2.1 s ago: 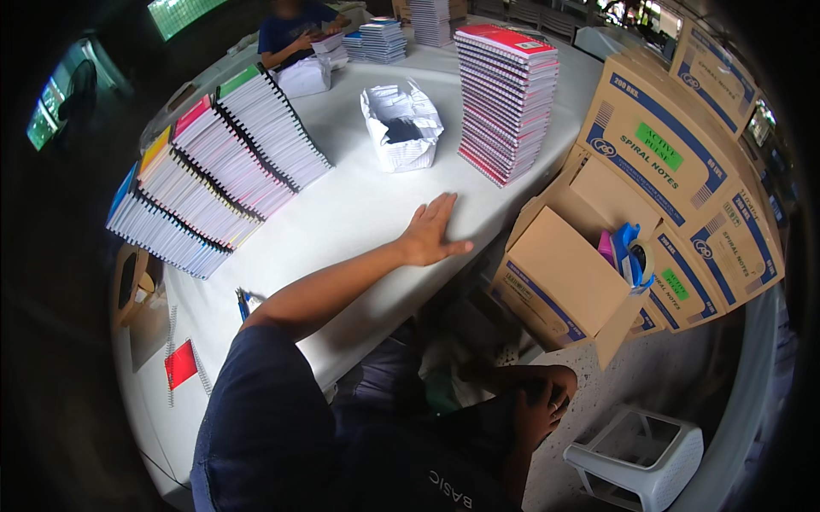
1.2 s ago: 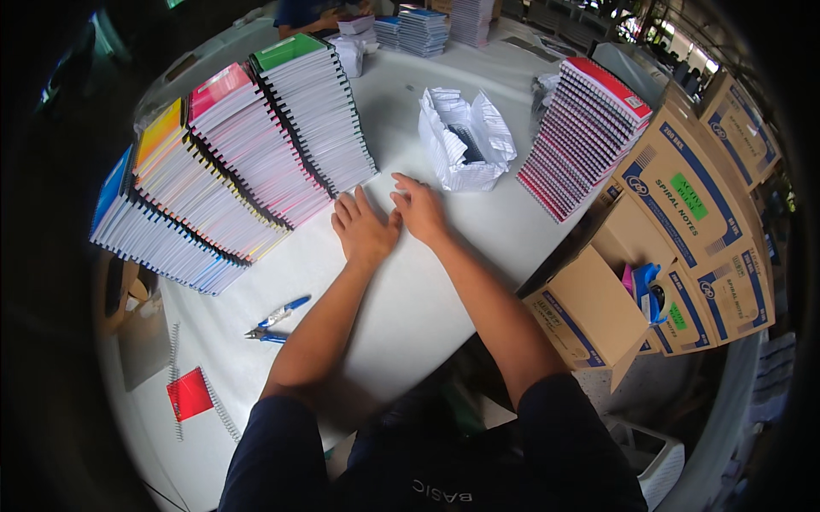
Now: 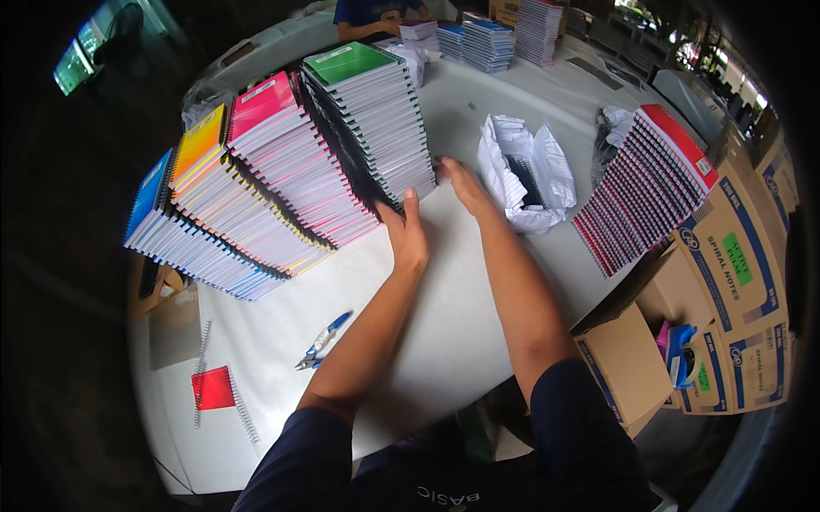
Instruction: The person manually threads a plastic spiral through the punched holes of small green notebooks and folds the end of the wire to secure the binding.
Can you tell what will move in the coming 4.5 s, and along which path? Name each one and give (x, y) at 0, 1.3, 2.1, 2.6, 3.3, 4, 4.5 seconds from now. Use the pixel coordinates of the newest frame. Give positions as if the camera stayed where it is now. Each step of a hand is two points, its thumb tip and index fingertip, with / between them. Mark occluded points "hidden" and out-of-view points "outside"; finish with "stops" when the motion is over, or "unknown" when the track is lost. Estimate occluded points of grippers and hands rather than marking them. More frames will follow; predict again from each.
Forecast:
tall stack of green spiral-bound notebooks: (378, 125) (469, 229) (600, 205) (579, 206) (575, 181) (614, 222) (619, 216)
left hand: (411, 190)/(377, 191) (491, 325)/(463, 275) (590, 304)/(550, 241) (582, 293)/(560, 249) (564, 239)/(555, 223) (556, 303)/(526, 245) (485, 345)/(465, 299)
right hand: (444, 158)/(437, 160) (529, 279)/(510, 258) (608, 259)/(586, 253) (587, 230)/(569, 224) (600, 240)/(594, 237) (475, 418)/(491, 399) (447, 438)/(461, 413)

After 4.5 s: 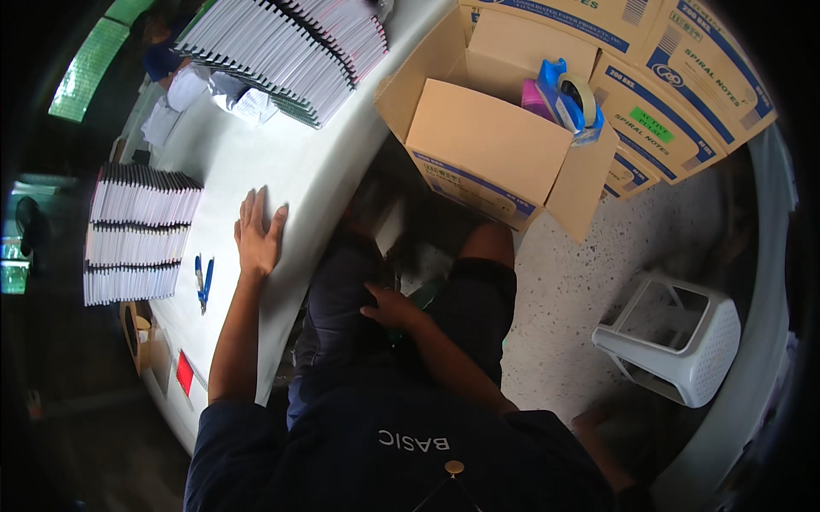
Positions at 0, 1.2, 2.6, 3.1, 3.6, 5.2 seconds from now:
white lined paper wrapper: (241, 99) (241, 99) (241, 99) (241, 99) (241, 99) (184, 225)
bundle of black spiral coils: (240, 90) (240, 90) (240, 90) hidden hidden (195, 235)
blue-handled cutting pliers: (204, 284) (204, 284) (204, 284) (196, 302) (172, 340) (172, 340)
left hand: (285, 209)/(260, 189) (319, 214)/(295, 182) (308, 217)/(286, 185) (210, 317)/(202, 306) (186, 267)/(198, 254) (177, 229)/(178, 217)
right hand: (362, 315)/(369, 286) (387, 303)/(396, 290) (375, 242)/(385, 245) (243, 243)/(226, 207) (269, 109)/(267, 139) (192, 270)/(188, 257)

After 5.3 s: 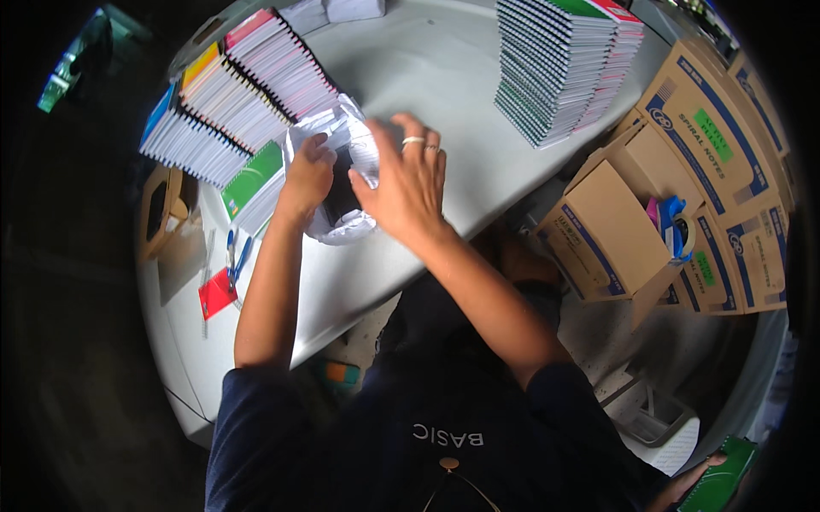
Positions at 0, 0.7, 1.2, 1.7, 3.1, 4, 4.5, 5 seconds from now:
white lined paper wrapper: (338, 169) (368, 168) (364, 174) (357, 193) (484, 326) (370, 252) (161, 299) (166, 294)
bundle of black spiral coils: (340, 186) (380, 172) (310, 189) (217, 338) (215, 270) stops
short stack of unbound green notebooks: (720, 476) (720, 476) (720, 476) (720, 476) (720, 476) (720, 476) (720, 476) (358, 119)
left hand: (332, 150)/(325, 138) (400, 209)/(357, 148) (301, 179)/(335, 159) (226, 411)/(244, 323) (484, 352)/(491, 336) (320, 244)/(319, 278) (147, 246)/(130, 258) (361, 161)/(346, 114)
right hand: (361, 173)/(376, 132) (418, 197)/(413, 191) (417, 195)/(412, 183) (422, 158)/(422, 149) (509, 319)/(495, 255) (357, 240)/(361, 192) (557, 149)/(553, 154) (394, 109)/(403, 123)

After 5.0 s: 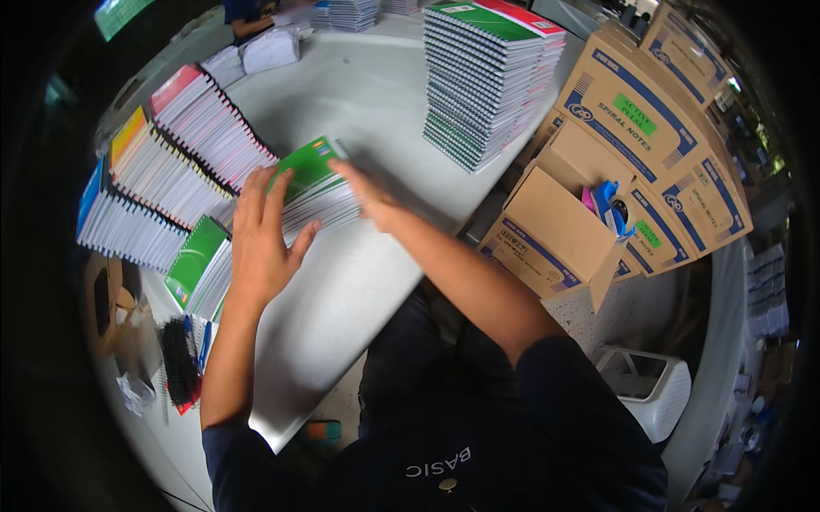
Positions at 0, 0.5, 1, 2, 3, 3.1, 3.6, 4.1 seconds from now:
short stack of unbound green notebooks: (311, 186) (260, 210) (258, 214) stops
left hand: (308, 224)/(286, 176) (260, 213)/(254, 187) (250, 204)/(244, 188) (379, 282)/(373, 250) (340, 302)/(339, 287) stops
right hand: (329, 162)/(336, 173) (294, 204)/(321, 171) (350, 318)/(339, 277) (623, 311)/(601, 288) (442, 196)/(416, 198) (439, 202)/(418, 199) (441, 257)/(440, 225) (551, 464)/(535, 421)

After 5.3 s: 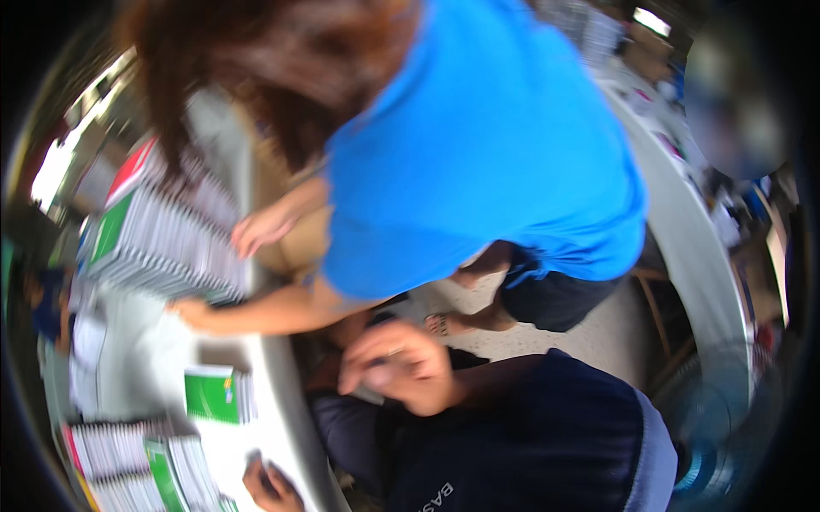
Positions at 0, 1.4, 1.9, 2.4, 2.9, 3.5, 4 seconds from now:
small pile of unbound green notebooks: (219, 393) (190, 409) stops
single small green notebook: hidden hidden (228, 432) (243, 455) (237, 435) (239, 421) (238, 421)
left hand: (272, 466)/(255, 457) (215, 430)/(197, 418) (240, 480)/(202, 478) (250, 469)/(231, 462) (243, 445)/(229, 439) (242, 453)/(229, 451) (241, 460)/(229, 459)
right hand: (369, 380)/(354, 339) (230, 422)/(210, 387) (227, 412)/(221, 415) (252, 458)/(240, 452) (233, 448)/(238, 437) (233, 434)/(239, 422) (235, 436)/(240, 424)

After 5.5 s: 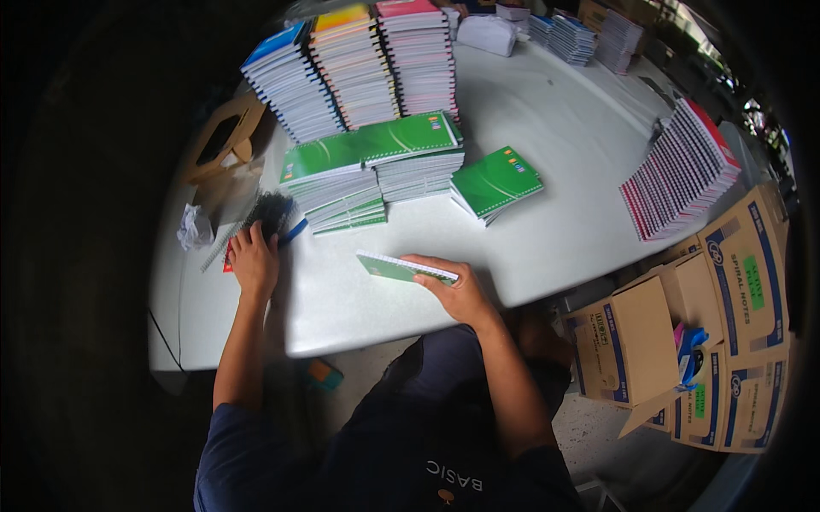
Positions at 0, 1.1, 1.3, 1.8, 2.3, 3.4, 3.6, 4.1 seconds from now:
single small green notebook: (406, 269) (433, 266) (433, 265) (430, 265) (428, 269) (399, 318) (395, 329) (393, 332)
single black spiral coil: hidden (370, 252) (347, 259) (343, 257) (359, 241) (347, 278) (332, 279) hidden
left hand: (273, 239)/(255, 224) (370, 242)/(362, 267) (367, 221)/(362, 256) (370, 224)/(359, 257) (373, 242)/(365, 251) (395, 381)/(390, 318) (394, 368)/(369, 289) (400, 363)/(369, 290)
right hand: (416, 278)/(405, 260) (444, 272)/(436, 252) (443, 275)/(432, 255) (442, 272)/(431, 250) (440, 276)/(428, 256) (408, 325)/(395, 306) (399, 333)/(387, 314) (384, 331)/(375, 308)

